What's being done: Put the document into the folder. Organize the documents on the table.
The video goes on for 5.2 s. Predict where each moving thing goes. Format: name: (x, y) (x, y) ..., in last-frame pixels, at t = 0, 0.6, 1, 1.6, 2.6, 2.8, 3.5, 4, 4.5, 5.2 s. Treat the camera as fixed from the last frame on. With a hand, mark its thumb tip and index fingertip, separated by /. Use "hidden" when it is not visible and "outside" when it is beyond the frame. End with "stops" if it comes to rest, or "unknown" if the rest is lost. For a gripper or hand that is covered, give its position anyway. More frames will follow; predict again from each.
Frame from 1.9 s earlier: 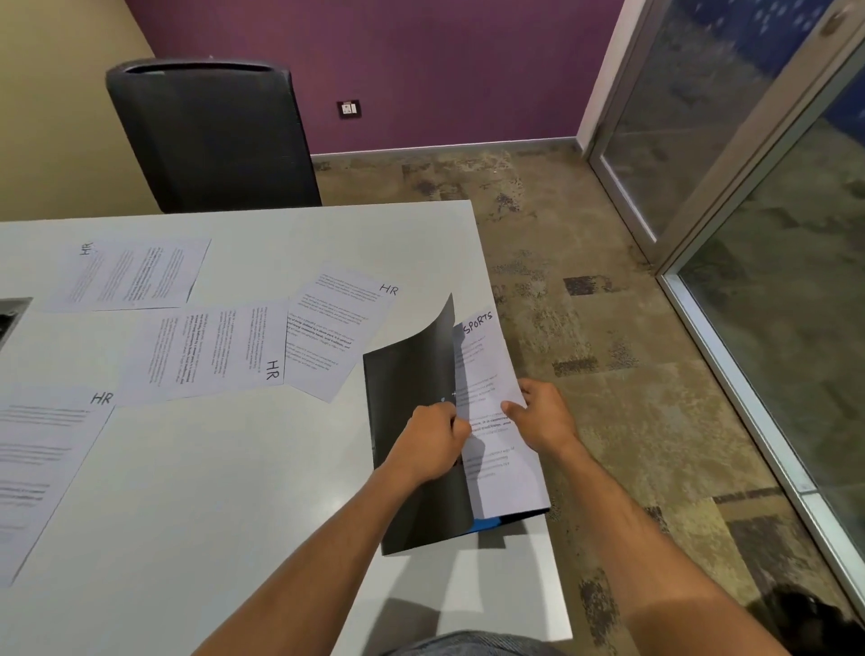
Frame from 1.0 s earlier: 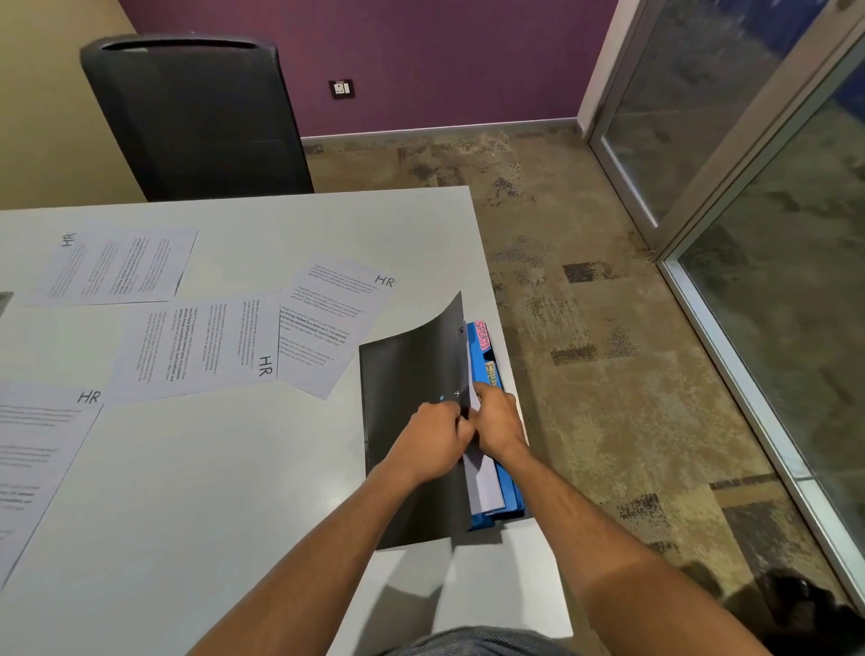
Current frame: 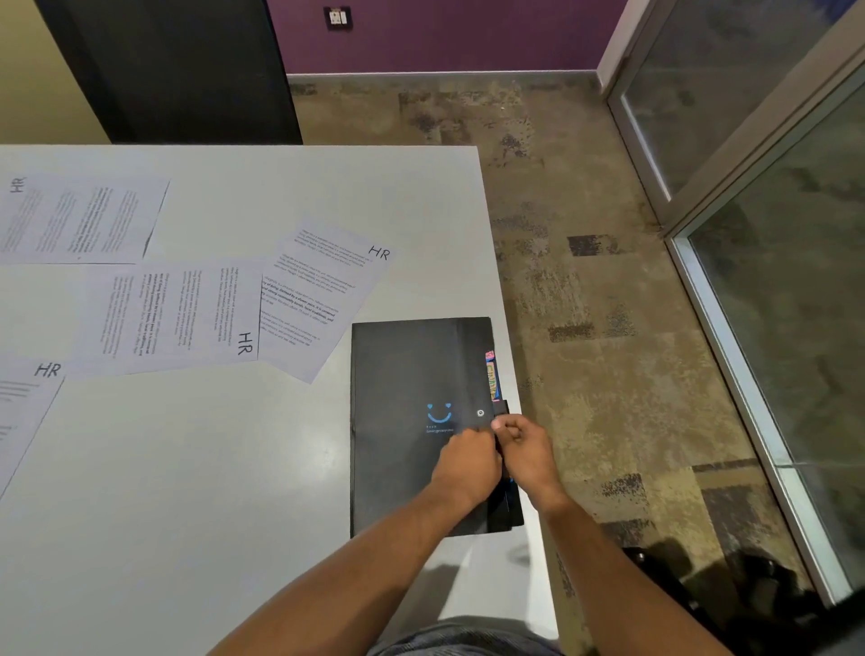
printed sheet marked HR: (8, 426) (8, 426) (8, 426) (8, 426) outside (75, 449) (249, 469) (273, 491) (277, 481) (328, 481)
printed sheet marked HR: (169, 315) (169, 315) (169, 315) (169, 315) (169, 315) (169, 315) (169, 315) (168, 312) (162, 401) (264, 459)
left hand: (491, 443)/(488, 442) (420, 476)/(424, 480) (287, 481)/(295, 481) (53, 490)/(62, 476) outside (34, 474)/(52, 436) (140, 382)/(139, 356) (142, 360)/(163, 324) (162, 442)/(186, 421) (225, 400)/(230, 402)
right hand: (495, 426)/(489, 430) (462, 452)/(458, 439) (355, 446)/(352, 436) (186, 464)/(214, 421) (174, 458)/(211, 418) (116, 433)/(139, 437) (255, 444)/(260, 436) (278, 477)/(290, 467) (271, 469)/(277, 455) (290, 477)/(298, 456)

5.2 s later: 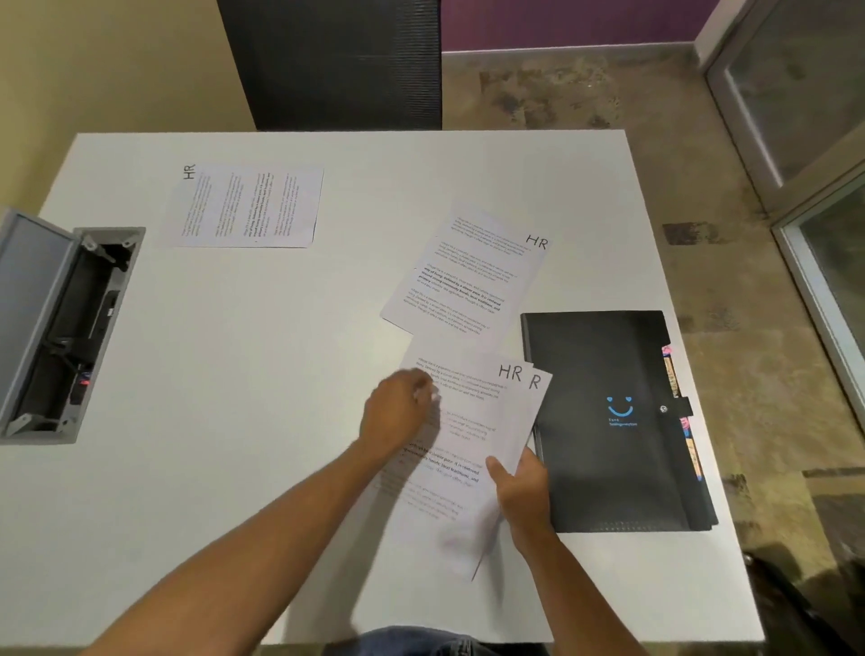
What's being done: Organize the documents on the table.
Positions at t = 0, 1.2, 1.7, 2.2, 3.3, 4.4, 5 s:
printed sheet marked HR: (497, 467) (485, 480) (442, 473) hidden hidden hidden hidden
printed sheet marked HR: (453, 444) (446, 469) (427, 460) hidden hidden hidden hidden
printed sheet marked HR: (466, 280) (355, 303) (444, 451) (431, 432) (401, 342) hidden hidden
printed sheet marked HR: (246, 206) (246, 206) (246, 206) (246, 206) (242, 203) (419, 409) (426, 423)
left hand: (432, 386)/(431, 388) (326, 382)/(311, 375) (387, 508)/(365, 496) (348, 482)/(330, 471) (289, 242)/(292, 234) (319, 448)/(348, 437) (323, 490)/(337, 463)
right hand: (487, 462)/(491, 442) (502, 473)/(500, 453) (487, 442)/(476, 434) (469, 428)/(471, 407) (438, 340)/(441, 332) (481, 401)/(467, 402) (463, 431)/(468, 407)

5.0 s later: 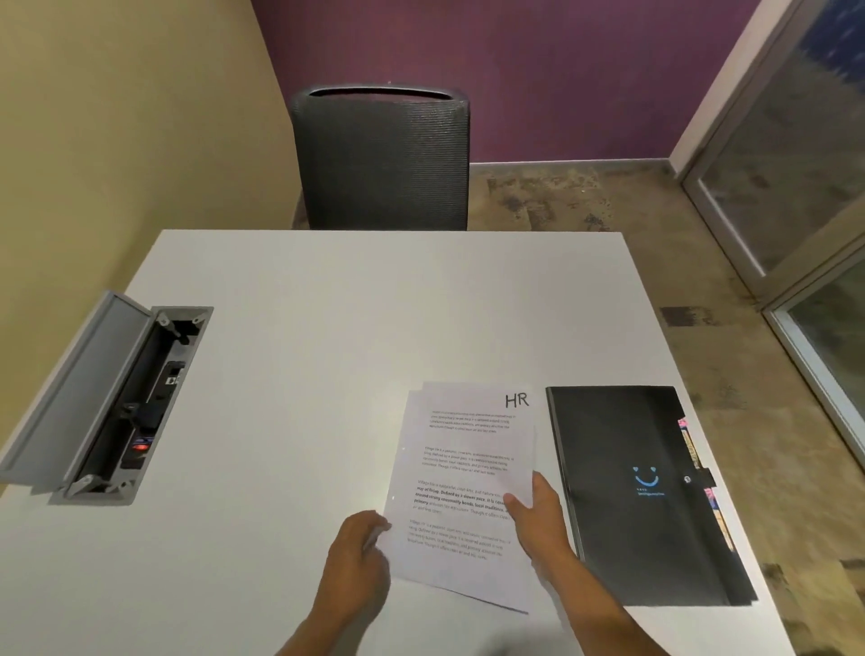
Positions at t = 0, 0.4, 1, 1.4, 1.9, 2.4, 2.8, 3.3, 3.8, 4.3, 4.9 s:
printed sheet marked HR: (466, 490) (462, 517) (475, 553) (478, 516) (475, 523) (440, 515) (464, 491) (475, 505) (469, 537) (557, 575) (586, 596)
left hand: (371, 554)/(388, 526) (383, 475)/(379, 502) (417, 505)/(402, 478) (405, 482)/(388, 446) (425, 493)/(413, 466) (380, 464)/(379, 452) (396, 483)/(383, 452) (359, 515)/(357, 496) (371, 509)/(372, 494) (395, 504)/(379, 483) (500, 577)/(462, 542)
right hand: (504, 497)/(506, 473) (515, 507)/(515, 478) (529, 523)/(525, 498) (527, 489)/(532, 462) (512, 491)/(519, 468) (528, 503)/(559, 468) (523, 523)/(529, 486) (554, 498)/(557, 480) (543, 515)/(545, 505) (603, 531)/(615, 517) (619, 596)/(625, 571)

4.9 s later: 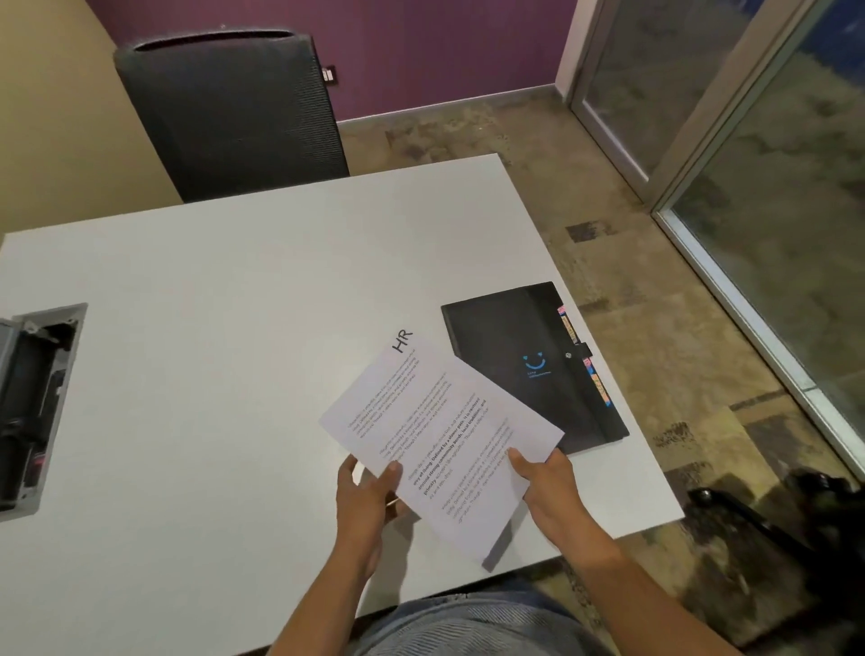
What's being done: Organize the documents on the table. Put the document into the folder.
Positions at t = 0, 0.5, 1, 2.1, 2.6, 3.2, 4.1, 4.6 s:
black expanding file folder: (530, 367) (530, 367) (530, 367) (530, 367) (535, 372) (557, 361) (499, 356) (479, 358)
printed sheet marked HR: (441, 442) (424, 466) (459, 469) (682, 397) (689, 400) (699, 370) (650, 257) (611, 280)
left hand: (400, 465)/(368, 450) (372, 468)/(352, 437) (407, 463)/(394, 443) (603, 391)/(541, 367) (613, 387)/(545, 361) (603, 358)/(588, 334) (526, 348)/(497, 380) (496, 363)/(469, 345)
right hand: (507, 455)/(513, 435) (506, 492)/(516, 472) (530, 484)/(533, 478) (753, 443)/(755, 440) (759, 444)/(762, 440) (766, 413)/(766, 410) (720, 307)/(729, 297) (689, 324)/(678, 320)

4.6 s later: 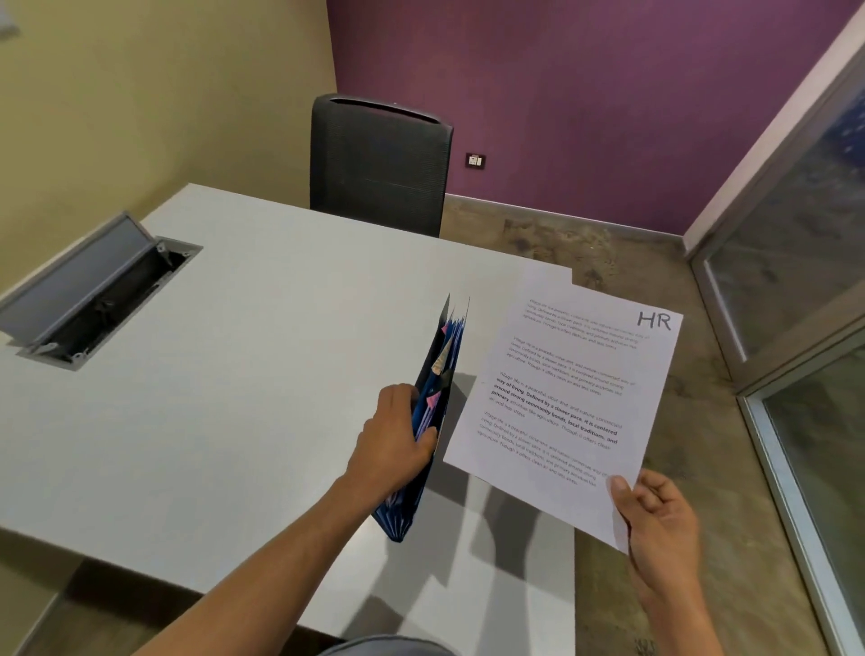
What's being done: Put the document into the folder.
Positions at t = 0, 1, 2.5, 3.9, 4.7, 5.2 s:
black expanding file folder: (424, 417) (419, 415) (448, 419) (450, 420) (454, 424) (455, 426)
printed sheet marked HR: (565, 403) (536, 405) (613, 384) (516, 298) (523, 232) (489, 265)
left hand: (432, 425)/(418, 399) (434, 418)/(438, 386) (435, 429)/(461, 375) (454, 423)/(444, 360) (446, 422)/(461, 354) (450, 416)/(472, 359)
right hand: (611, 476)/(620, 475) (579, 474)/(592, 471) (661, 467)/(679, 462) (590, 363)/(589, 347) (585, 284)/(582, 274) (518, 274)/(521, 267)

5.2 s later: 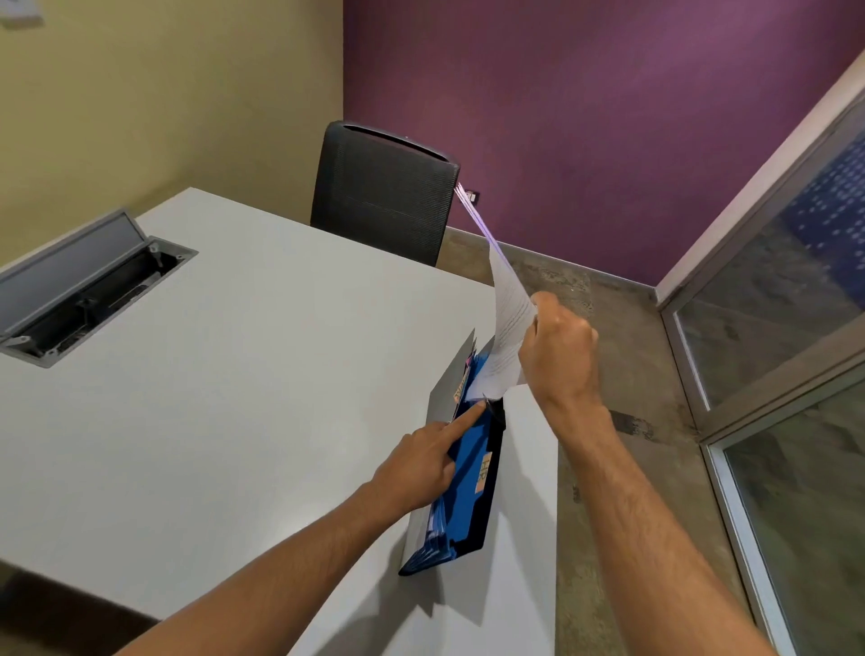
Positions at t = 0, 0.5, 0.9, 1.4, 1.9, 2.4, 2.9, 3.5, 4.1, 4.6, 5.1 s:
printed sheet marked HR: (506, 304) (490, 289) (486, 323) (498, 353) (507, 379) (498, 392) (486, 424) (484, 432) (462, 432) (458, 437) (450, 441)
left hand: (452, 447)/(479, 392) (458, 447)/(487, 401) (452, 445)/(483, 403) (459, 448)/(442, 433) (453, 462)/(442, 432) (450, 477)/(455, 441) (449, 468)/(449, 425) (449, 464)/(447, 420) (437, 462)/(442, 426) (443, 455)/(439, 422) (433, 460)/(434, 424)
right hand: (533, 316)/(536, 309) (538, 291)/(532, 290) (511, 325)/(509, 312) (528, 374)/(530, 348) (537, 396)/(541, 363) (529, 398)/(527, 366) (498, 440)/(508, 390) (498, 453)/(515, 389) (469, 461)/(470, 417) (430, 447)/(426, 459) (461, 451)/(466, 425)

